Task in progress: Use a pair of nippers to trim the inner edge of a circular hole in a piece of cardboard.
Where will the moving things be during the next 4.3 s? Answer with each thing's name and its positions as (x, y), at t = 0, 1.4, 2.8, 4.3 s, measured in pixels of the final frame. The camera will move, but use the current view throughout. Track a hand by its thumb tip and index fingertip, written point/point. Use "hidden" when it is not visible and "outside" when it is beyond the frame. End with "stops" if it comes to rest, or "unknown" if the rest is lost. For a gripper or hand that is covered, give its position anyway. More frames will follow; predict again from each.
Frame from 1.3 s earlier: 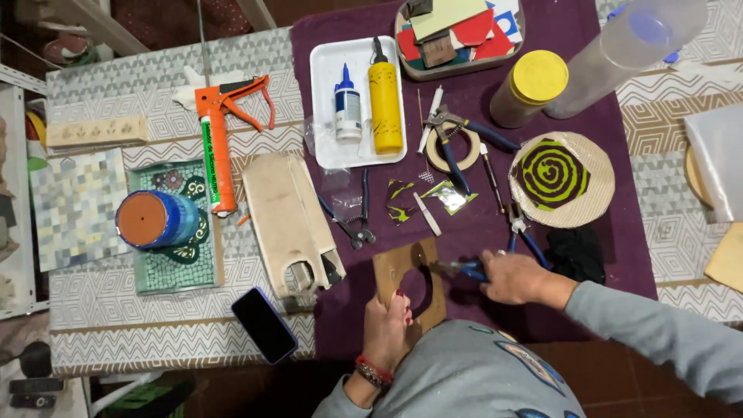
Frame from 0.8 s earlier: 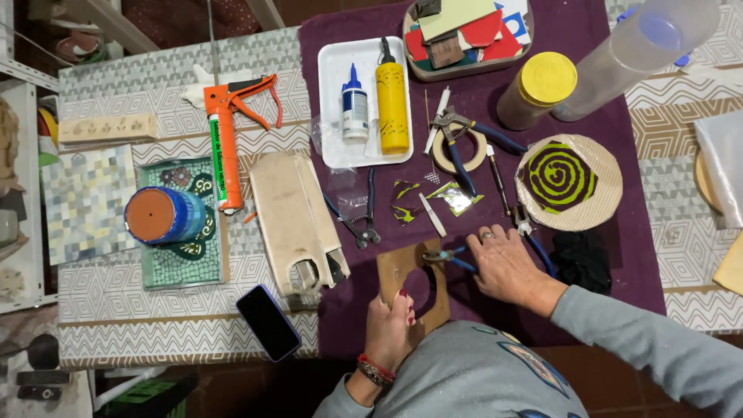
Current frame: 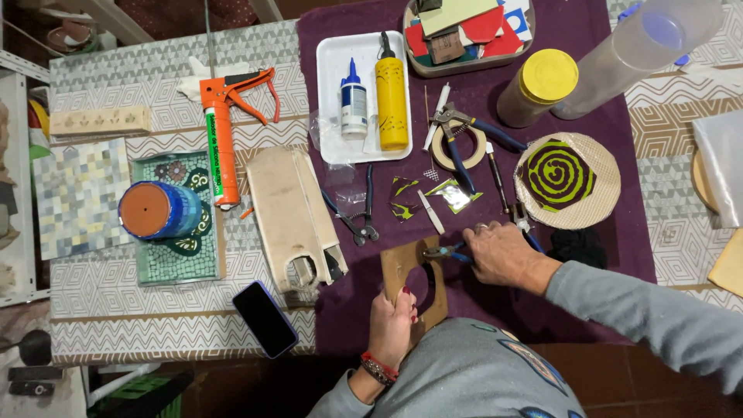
blue-handled nippers: (454, 252) (445, 264) (454, 251) (452, 251)
right hand: (477, 255)/(479, 241) (471, 247)/(469, 244) (481, 270)/(476, 236) (485, 259)/(475, 232)

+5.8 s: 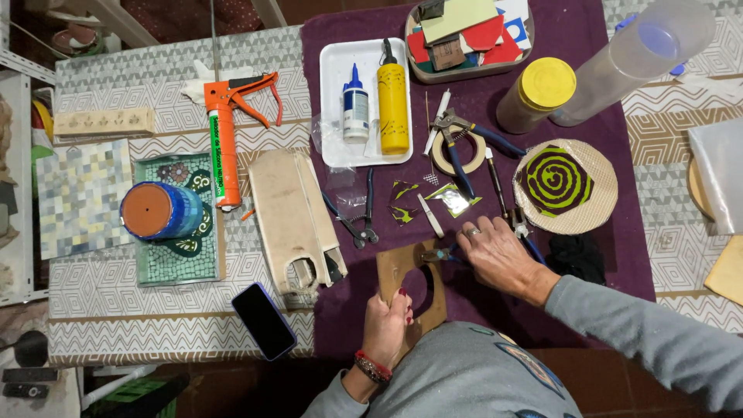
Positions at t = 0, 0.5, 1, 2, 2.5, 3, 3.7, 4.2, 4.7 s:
right hand: (478, 246)/(470, 234) (473, 242)/(464, 232) (491, 255)/(482, 233) (477, 263)/(484, 267) (478, 261)/(473, 249) (485, 256)/(475, 239) (474, 237)/(468, 232) (490, 267)/(483, 244) (487, 265)/(472, 235)

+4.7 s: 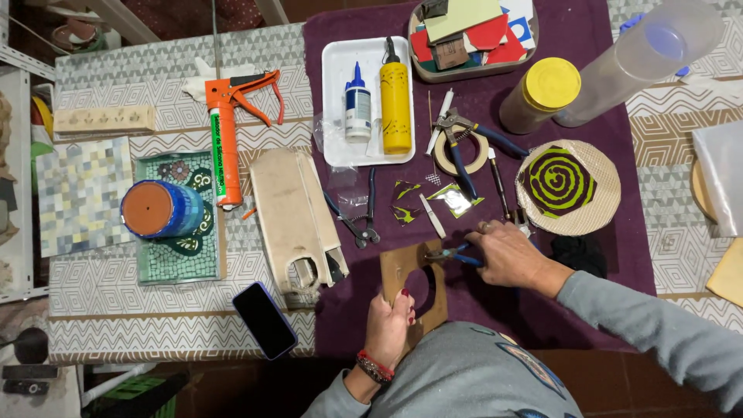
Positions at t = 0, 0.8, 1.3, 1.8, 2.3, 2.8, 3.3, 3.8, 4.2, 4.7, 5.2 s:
right hand: (488, 265)/(473, 235) (482, 277)/(480, 278) (484, 275)/(472, 243) (482, 267)/(481, 267) (477, 269)/(477, 261) (482, 268)/(481, 250) (483, 265)/(471, 234) (481, 270)/(467, 234) (478, 262)/(469, 242) (478, 257)/(467, 238) (480, 258)/(467, 234)

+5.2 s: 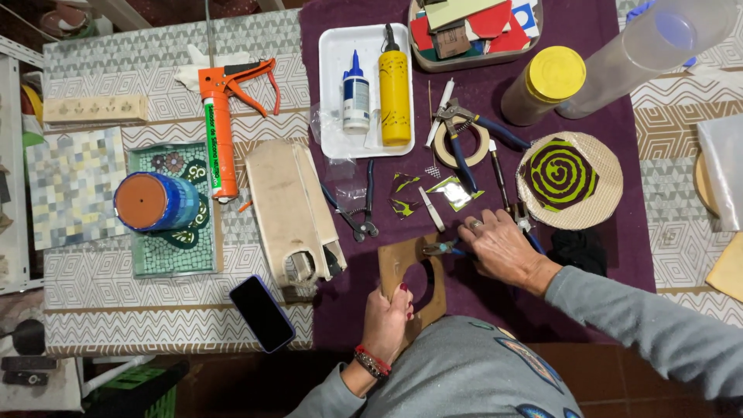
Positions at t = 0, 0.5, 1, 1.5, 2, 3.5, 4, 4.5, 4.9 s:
brown cardboard piece with circular hole: (412, 281) (412, 284) (403, 290) (402, 298) (400, 293) (394, 303) (397, 302) (401, 297) (403, 298)
blue-handled nippers: (450, 248) (469, 236) (494, 264) (480, 281) (466, 301) (458, 289) (448, 280) stops
left hand: (405, 290)/(408, 299) (403, 290)/(406, 297) (389, 294)/(394, 292) (379, 280)/(399, 292) (376, 315)/(389, 302) (358, 294)/(384, 329) (366, 288)/(387, 326) (379, 295)/(392, 331) (385, 298)/(397, 332)
right hand: (483, 253)/(469, 229) (487, 257)/(488, 241) (498, 288)/(503, 264) (490, 303)/(492, 300) (480, 327)/(473, 313) (486, 321)/(492, 284) (475, 305)/(478, 270) (471, 303)/(482, 279) (474, 298)/(485, 281)

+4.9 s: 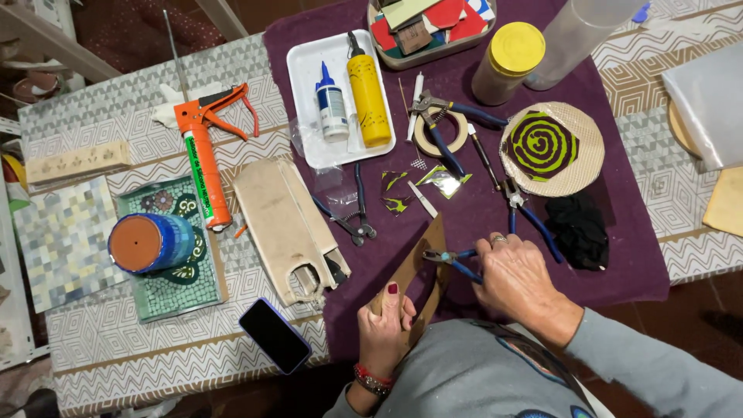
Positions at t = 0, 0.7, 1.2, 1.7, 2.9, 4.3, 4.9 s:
left hand: (395, 286)/(413, 319) (397, 285)/(413, 318) (392, 279)/(410, 317) (390, 280)/(409, 316) (379, 278)/(405, 308) (397, 300)/(410, 310) (402, 301)/(414, 312)
right hand: (481, 275)/(489, 255) (492, 270)/(487, 251) (488, 279)/(480, 240) (491, 268)/(485, 248) (486, 280)/(489, 248) (479, 281)/(486, 256) (487, 277)/(491, 259)

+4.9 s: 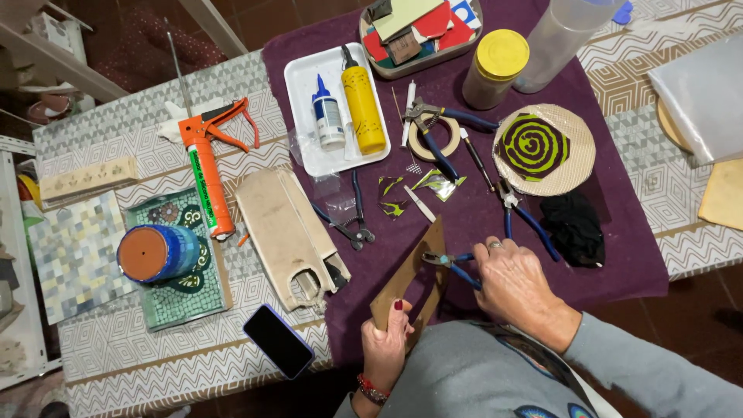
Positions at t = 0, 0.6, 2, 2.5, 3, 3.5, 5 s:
right hand: (484, 278)/(487, 260) (486, 278)/(486, 260) (483, 281)/(488, 254) (487, 266)/(482, 246) (487, 271)/(484, 251) (486, 276)/(482, 246) (484, 288)/(495, 291)

